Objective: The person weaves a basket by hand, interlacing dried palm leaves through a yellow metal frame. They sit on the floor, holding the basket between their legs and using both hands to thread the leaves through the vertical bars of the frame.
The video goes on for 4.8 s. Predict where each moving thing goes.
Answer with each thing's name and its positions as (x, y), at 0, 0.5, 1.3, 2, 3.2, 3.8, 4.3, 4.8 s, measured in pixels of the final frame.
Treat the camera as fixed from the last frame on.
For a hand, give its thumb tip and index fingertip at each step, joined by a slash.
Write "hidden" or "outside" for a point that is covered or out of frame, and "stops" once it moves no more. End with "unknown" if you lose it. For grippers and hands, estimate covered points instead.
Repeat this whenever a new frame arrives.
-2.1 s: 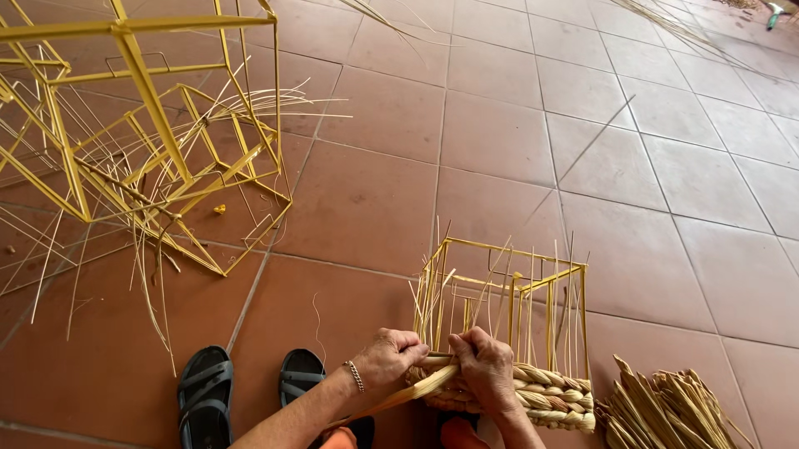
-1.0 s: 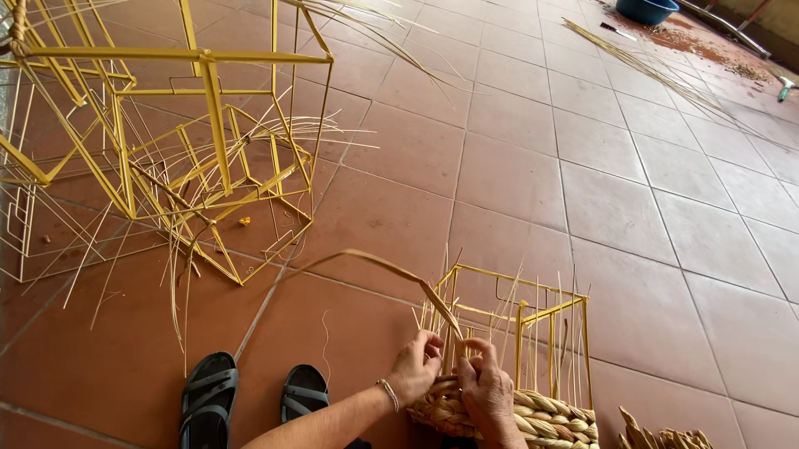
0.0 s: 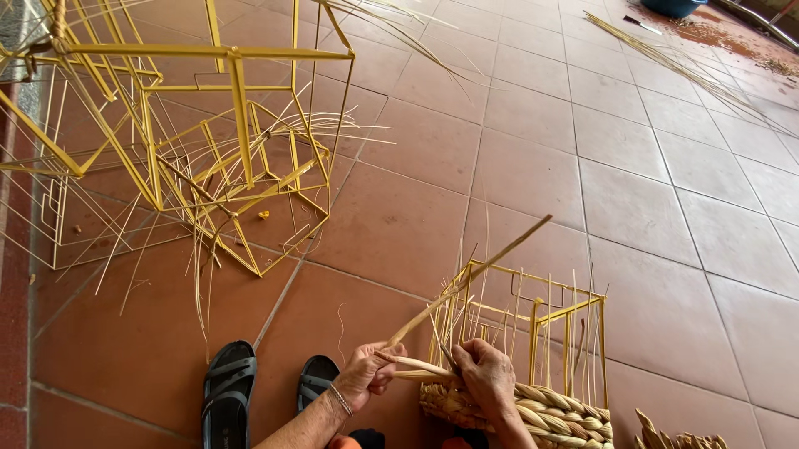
partly woven basket with yellow metal frame: (522, 362) (526, 360) (523, 362) (476, 337) (500, 365) (504, 367) (513, 367) (506, 363)
long dried palm leaf strand: (459, 284) (367, 355) (414, 410) (455, 437) outside outside outside outside
left hand: (394, 349)/(399, 356) (322, 325)/(325, 353) (440, 356)/(433, 363) (401, 330)/(396, 330) (431, 359)/(423, 337) (532, 424)/(530, 425) outside (548, 424)/(543, 422)
right hand: (456, 348)/(460, 351) (459, 347)/(465, 351) (458, 348)/(463, 353) (549, 377)/(548, 361) (563, 442)/(566, 432) (570, 441)/(570, 427) (569, 429)/(572, 427) (570, 422)/(570, 421)

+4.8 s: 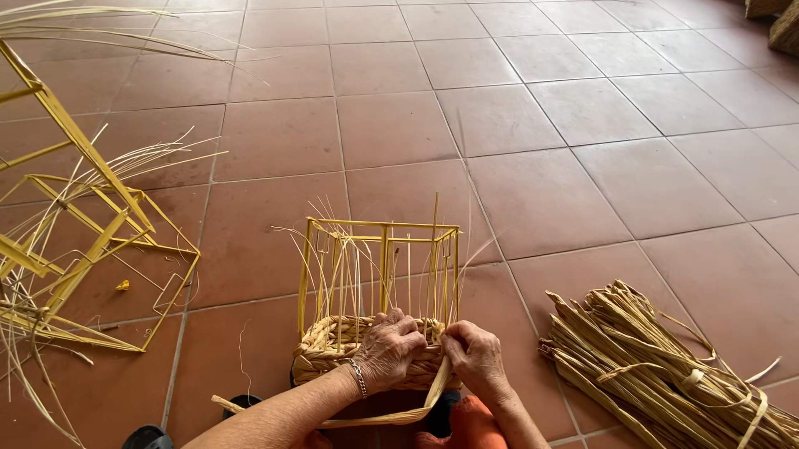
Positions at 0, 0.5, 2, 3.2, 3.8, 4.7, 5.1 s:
long dried palm leaf strand: (375, 420) (379, 422) (350, 415) (393, 404) (347, 377) (365, 378) (336, 361)
thick dried palm leaf strand with bent tip: hidden hidden (309, 292) (298, 345) (270, 364) (214, 395) (350, 406)
left hand: (425, 348)/(421, 348) (418, 350)/(416, 347) (180, 234)/(190, 227) (442, 341)/(432, 332) (398, 346)/(410, 336) (419, 351)/(435, 347) (385, 331)/(379, 327)
right hand: (444, 335)/(445, 335) (583, 396)/(588, 383) (484, 340)/(474, 334) (451, 334)/(453, 330) (429, 337)/(425, 328) (431, 328)/(434, 325) (419, 346)/(418, 341)

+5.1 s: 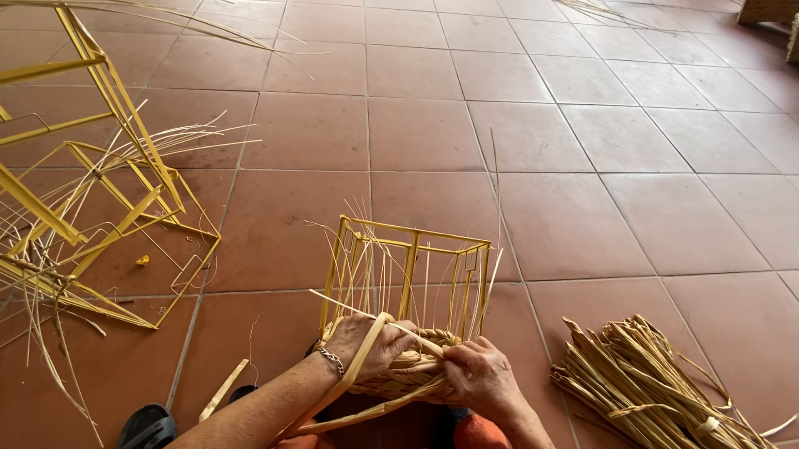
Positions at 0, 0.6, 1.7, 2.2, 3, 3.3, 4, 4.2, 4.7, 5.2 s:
long dried palm leaf strand: (356, 364) (333, 373) (292, 336) (302, 365) (298, 350) (403, 387) (369, 417) (366, 414) (280, 337) (399, 254)
thick dried palm leaf strand with bent tip: (368, 414) (359, 415) (363, 412) (302, 371) (329, 254) (319, 261) (289, 352) (272, 380) (264, 352) (281, 354)
left hand: (412, 341)/(404, 336) (346, 377)/(371, 355) (383, 361)/(378, 364) (389, 376)/(404, 356) (438, 340)/(425, 338) (414, 338)/(425, 345) (394, 361)/(382, 358) (388, 358)/(378, 355) (363, 348)/(360, 349) (396, 335)/(406, 321)
right hand: (445, 361)/(444, 356) (458, 342)/(458, 340) (454, 341)/(463, 342) (454, 356)/(447, 343) (451, 355)/(450, 348) (448, 349)/(446, 336) (438, 342)/(441, 344) (434, 338)/(442, 340) (432, 364)/(426, 346) (429, 340)/(438, 325)

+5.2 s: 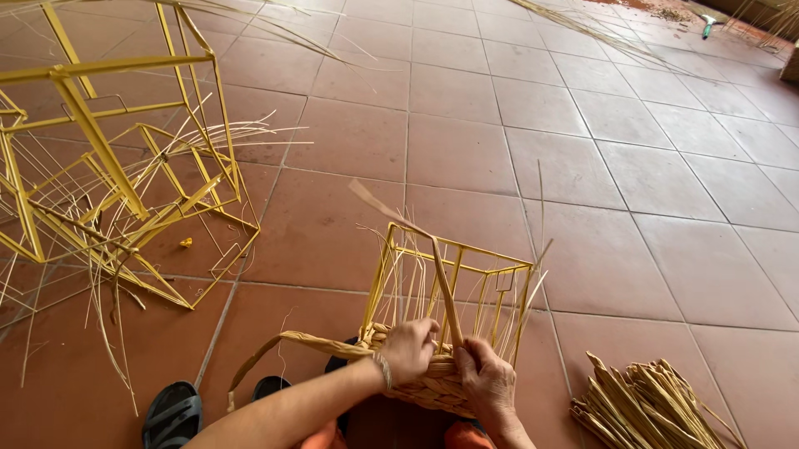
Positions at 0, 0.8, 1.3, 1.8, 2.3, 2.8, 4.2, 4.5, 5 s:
long dried palm leaf strand: (438, 262) (480, 264) (478, 274) (458, 288) (409, 282) (300, 296) (322, 278) (283, 321) (263, 334)
thick dried palm leaf strand with bent tip: (318, 343) (263, 381) (259, 383) (255, 397) (343, 376) (352, 371) (374, 373) (350, 387) (350, 372)
left hand: (428, 339)/(439, 328) (423, 341)/(423, 337) (424, 338)/(419, 337) (404, 354)/(389, 378) (381, 322)/(367, 326) (337, 289)/(355, 324) (356, 301)/(364, 339) (343, 327)/(347, 349) (327, 370)/(323, 363)
right hand: (460, 349)/(470, 336) (445, 353)/(445, 335) (440, 343)/(432, 343) (437, 335)/(441, 342) (437, 343)/(436, 327) (494, 323)/(490, 316) (441, 335)/(450, 337) (443, 337)/(456, 334) (431, 371)/(425, 347)

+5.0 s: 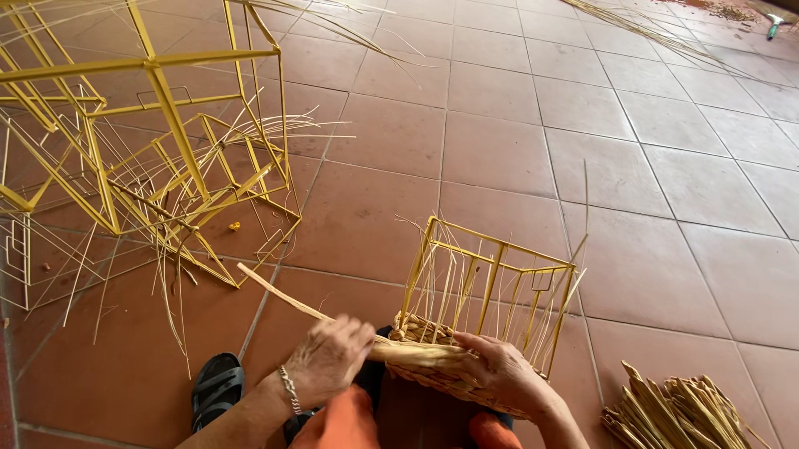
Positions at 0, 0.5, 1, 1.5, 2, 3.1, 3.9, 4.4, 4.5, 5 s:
long dried palm leaf strand: (312, 312) (348, 335) (346, 342) (384, 400) (382, 398) (412, 244) (340, 328) (335, 326) (347, 325) (338, 319)
thick dried palm leaf strand with bent tip: (387, 352) (367, 280) (395, 232) (343, 302) (311, 362) (310, 347) (360, 384) (385, 375) (389, 371) (341, 272)
left hand: (367, 347)/(364, 342) (447, 336)/(444, 332) (445, 311)/(443, 320) (409, 336)/(407, 316) (395, 344)/(384, 338) (438, 317)/(432, 322) (410, 339)/(393, 336) (401, 381)/(385, 353) (383, 387)/(377, 365) (424, 342)/(417, 329)
right hand: (463, 357)/(456, 335) (467, 345)/(467, 338) (468, 341)/(469, 336) (454, 346)/(453, 341) (451, 332)/(460, 335) (451, 338)/(451, 330) (439, 336)/(442, 343) (437, 336)/(439, 318) (435, 339)/(430, 328) (437, 341)/(439, 331)

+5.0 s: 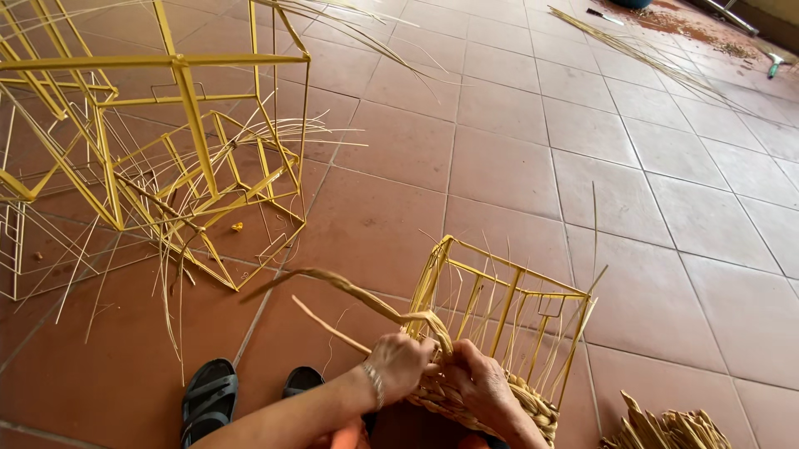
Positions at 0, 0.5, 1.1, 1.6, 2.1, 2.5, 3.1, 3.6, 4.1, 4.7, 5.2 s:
partly woven basket with yellow metal frame: (493, 343) (498, 345) (500, 351) (491, 355) (492, 356) (479, 361) outside outside outside outside outside
long dried palm leaf strand: (343, 337) (402, 387) (385, 400) (367, 414) (377, 413) (358, 405) outside outside outside outside (378, 443)
thick dried palm leaf strand with bent tip: (350, 287) (340, 312) (318, 343) (348, 339) (271, 413) (267, 423) (261, 441) outside outside outside outside
left hand: (432, 366)/(425, 352) (414, 334)/(427, 346) (410, 359)/(391, 354) (375, 365)/(400, 316) (376, 356)/(387, 331) (408, 359)/(393, 355) outside outside outside outside outside
right hand: (446, 366)/(449, 355) (443, 359)/(447, 354) (437, 358)/(440, 362) (432, 369)/(430, 367) (523, 365)/(525, 341) (535, 424)/(536, 413) outside outside outside outside outside

